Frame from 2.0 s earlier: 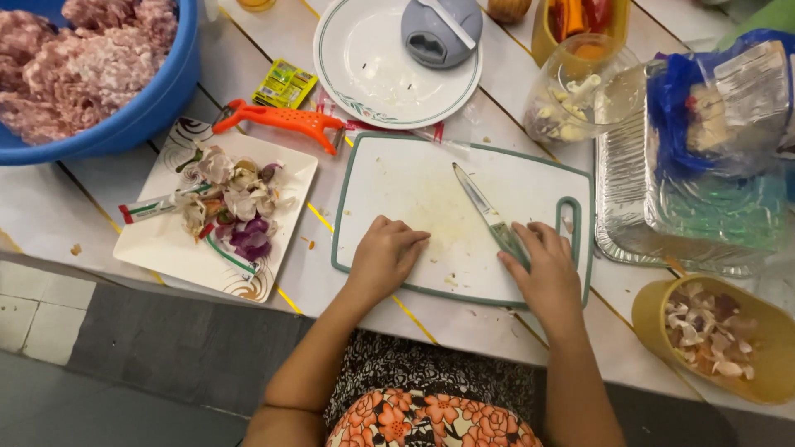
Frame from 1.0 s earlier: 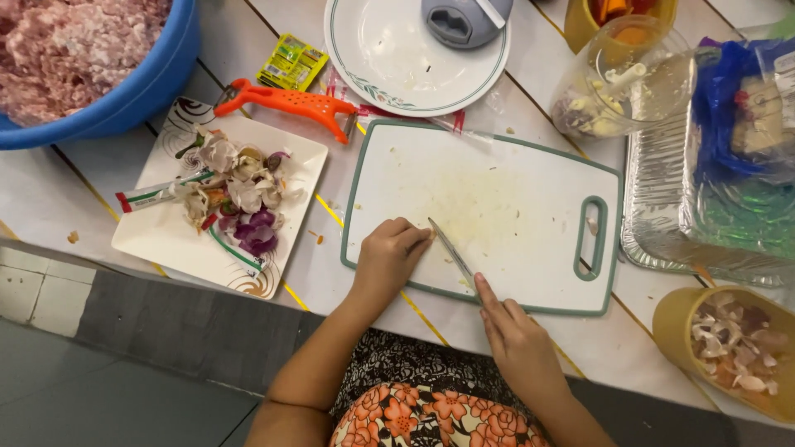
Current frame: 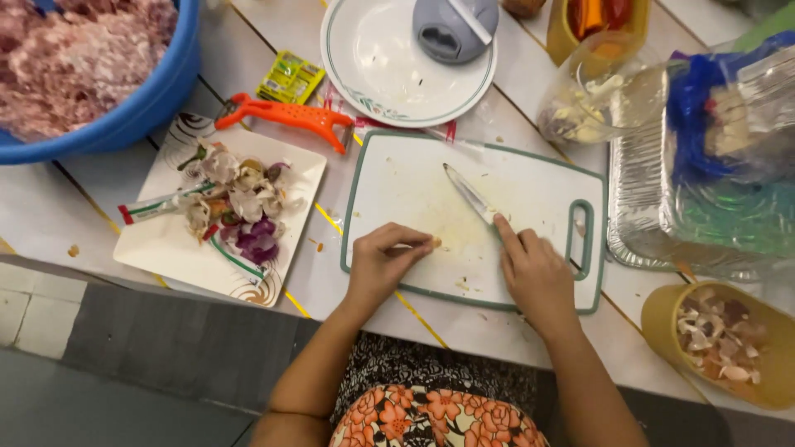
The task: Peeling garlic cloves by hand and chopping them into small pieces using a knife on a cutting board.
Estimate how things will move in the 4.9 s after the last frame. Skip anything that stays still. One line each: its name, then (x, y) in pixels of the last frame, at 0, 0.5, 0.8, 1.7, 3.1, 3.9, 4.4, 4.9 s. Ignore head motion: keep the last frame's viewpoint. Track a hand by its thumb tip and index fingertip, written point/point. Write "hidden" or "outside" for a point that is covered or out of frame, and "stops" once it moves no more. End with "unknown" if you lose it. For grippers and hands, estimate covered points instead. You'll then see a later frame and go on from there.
small garlic clove: (436, 242) (453, 254) (456, 250) (480, 269) (492, 286) (487, 284) (487, 272) (491, 279)
left hand: (434, 249)/(431, 237) (453, 259)/(451, 249) (460, 263)/(453, 242) (473, 263)/(480, 261) (493, 294)/(495, 283) (485, 284)/(489, 272) (483, 277)/(484, 263) (490, 286)/(492, 269)
right hand: (507, 250)/(497, 219) (455, 258)/(453, 249) (462, 249)/(460, 247) (790, 343)/outside (492, 284)/(490, 280) (495, 280)/(496, 278) (488, 282)/(495, 277) (496, 278)/(497, 285)

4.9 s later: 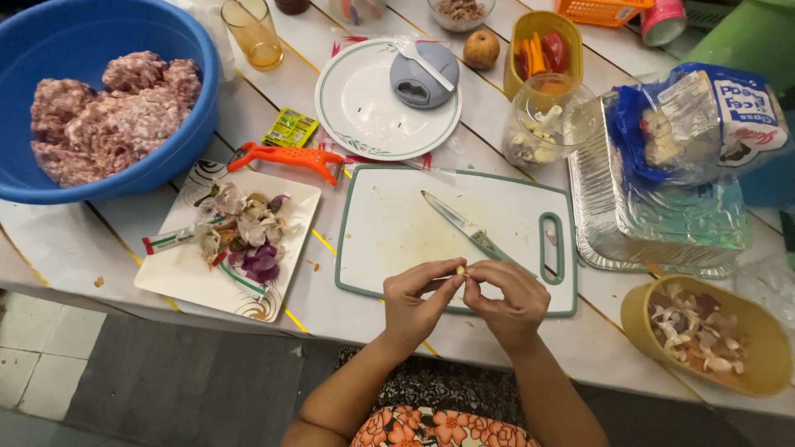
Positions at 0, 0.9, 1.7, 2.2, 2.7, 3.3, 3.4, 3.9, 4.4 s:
small garlic clove: (461, 269) (451, 269) (433, 255) (431, 251) (479, 279) (469, 282) (467, 282) (413, 254) (436, 255)
left hand: (462, 277)/(461, 262) (459, 278)/(454, 257) (433, 257)/(438, 239) (432, 258)/(435, 244) (482, 286)/(478, 274) (467, 285)/(465, 269) (466, 287)/(464, 273) (414, 255)/(409, 255) (430, 260)/(435, 251)
right hand: (464, 268)/(465, 273) (458, 268)/(462, 267) (722, 288)/(728, 327) unknown

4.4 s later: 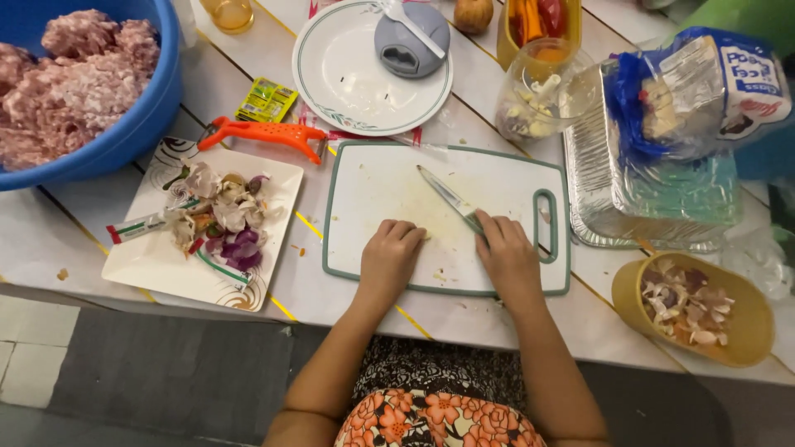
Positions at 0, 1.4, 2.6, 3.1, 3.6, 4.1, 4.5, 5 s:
green-handled knife: (467, 212) (461, 253) (449, 254) (433, 240) (456, 254) (452, 259) (455, 259) (435, 242)
right hand: (482, 236)/(479, 212) (472, 289)/(467, 256) (465, 284)/(454, 256) (450, 272)/(436, 245) (472, 283)/(461, 254) (466, 292)/(459, 260) (470, 298)/(464, 264) (462, 281)/(442, 251)

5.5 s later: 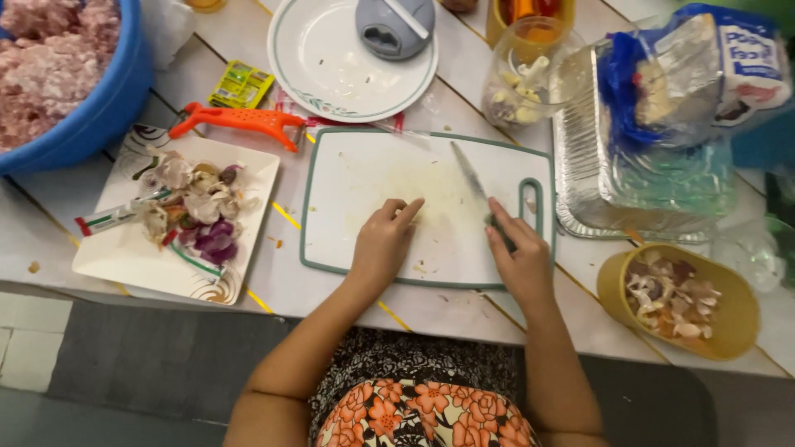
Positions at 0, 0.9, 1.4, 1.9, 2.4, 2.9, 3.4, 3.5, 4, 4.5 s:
green-handled knife: (484, 205) (527, 182) (516, 192) (516, 191) (511, 212) (496, 204) (470, 203) (461, 199) stops
papery garlic bulb: (170, 170) (170, 170) (170, 170) (170, 170) (170, 170) (170, 170) (196, 171) (199, 170) (182, 165) (174, 172)
left hand: (408, 228)/(419, 207) (543, 73)/(558, 55) (498, 166)/(507, 161) (533, 82)/(560, 46) (510, 199)/(512, 191) (448, 132)/(451, 135) (209, 175)/(211, 152) (213, 177)/(217, 153) (198, 183)/(184, 152) (198, 176)/(169, 147)
right hand: (488, 233)/(490, 202) (531, 220)/(541, 197) (520, 225)/(532, 203) (518, 225)/(531, 201) (516, 236)/(525, 216) (499, 236)/(508, 217) (472, 233)/(479, 207) (461, 227)/(472, 200) (206, 190)/(172, 147) (200, 179)/(191, 144)

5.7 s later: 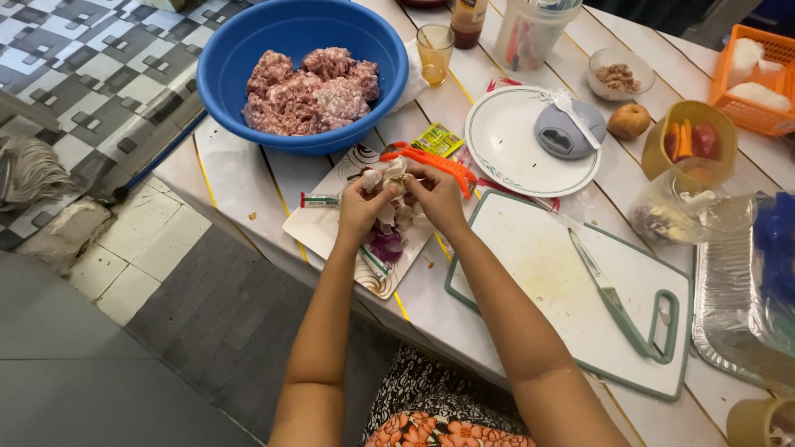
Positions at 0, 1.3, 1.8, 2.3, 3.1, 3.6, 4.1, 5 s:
plump garlic clove: hidden hidden (409, 174) (392, 170) (408, 178) (407, 184) (409, 190) (547, 284)
papery garlic bulb: (389, 175) (372, 183) (376, 187) (372, 179) (369, 177) (373, 165) (365, 168) (347, 180)
left hand: (404, 187)/(390, 184) (371, 168)/(370, 175) (379, 195)/(386, 178) (392, 179)/(387, 186) (383, 186)/(372, 168) (382, 176)/(371, 150) (378, 174)/(377, 169) (532, 299)/(544, 279)
right hand: (405, 179)/(404, 169) (380, 164)/(379, 168) (401, 171)/(405, 156) (389, 169)/(393, 158) (407, 173)/(409, 166) (405, 181)/(407, 171) (406, 185)/(410, 176) (571, 289)/(576, 266)

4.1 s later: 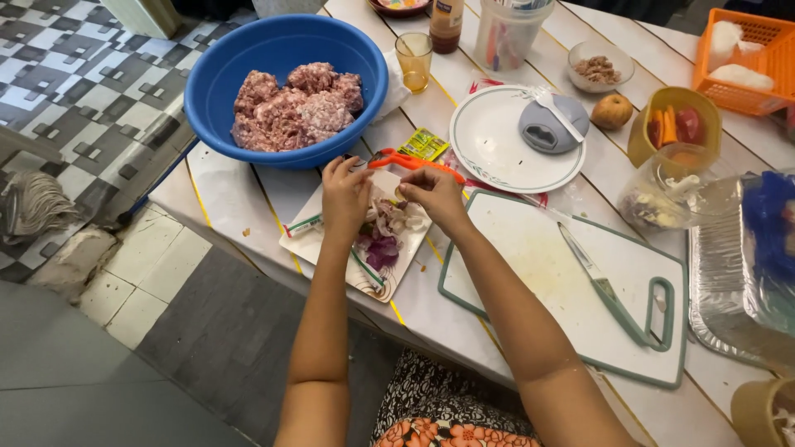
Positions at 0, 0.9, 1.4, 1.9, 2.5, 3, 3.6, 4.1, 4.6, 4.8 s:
green-handled knife: (600, 284) (600, 284) (623, 286) (582, 331) (560, 294) (564, 294) (619, 278) stops
plump garlic clove: (400, 192) (543, 276) (554, 272) (551, 274) (545, 272) (549, 275) (583, 288) stops
papery garlic bulb: (358, 174) (341, 188) stops
left hand: (370, 179)/(369, 174) (530, 291)/(540, 270) (548, 283)/(557, 270) (551, 279)/(549, 271) (548, 278)/(546, 273) (549, 283)/(550, 272) (582, 297)/(577, 280) (582, 292)/(573, 269) (578, 290)/(578, 271) (577, 288)/(579, 268)
right hand: (397, 188)/(400, 178) (568, 279)/(571, 255) (626, 316)/(630, 291) (585, 369)/(592, 331) (566, 331)/(567, 296) (578, 331)/(572, 299) (587, 307)/(596, 285) (586, 285)/(593, 282) stops

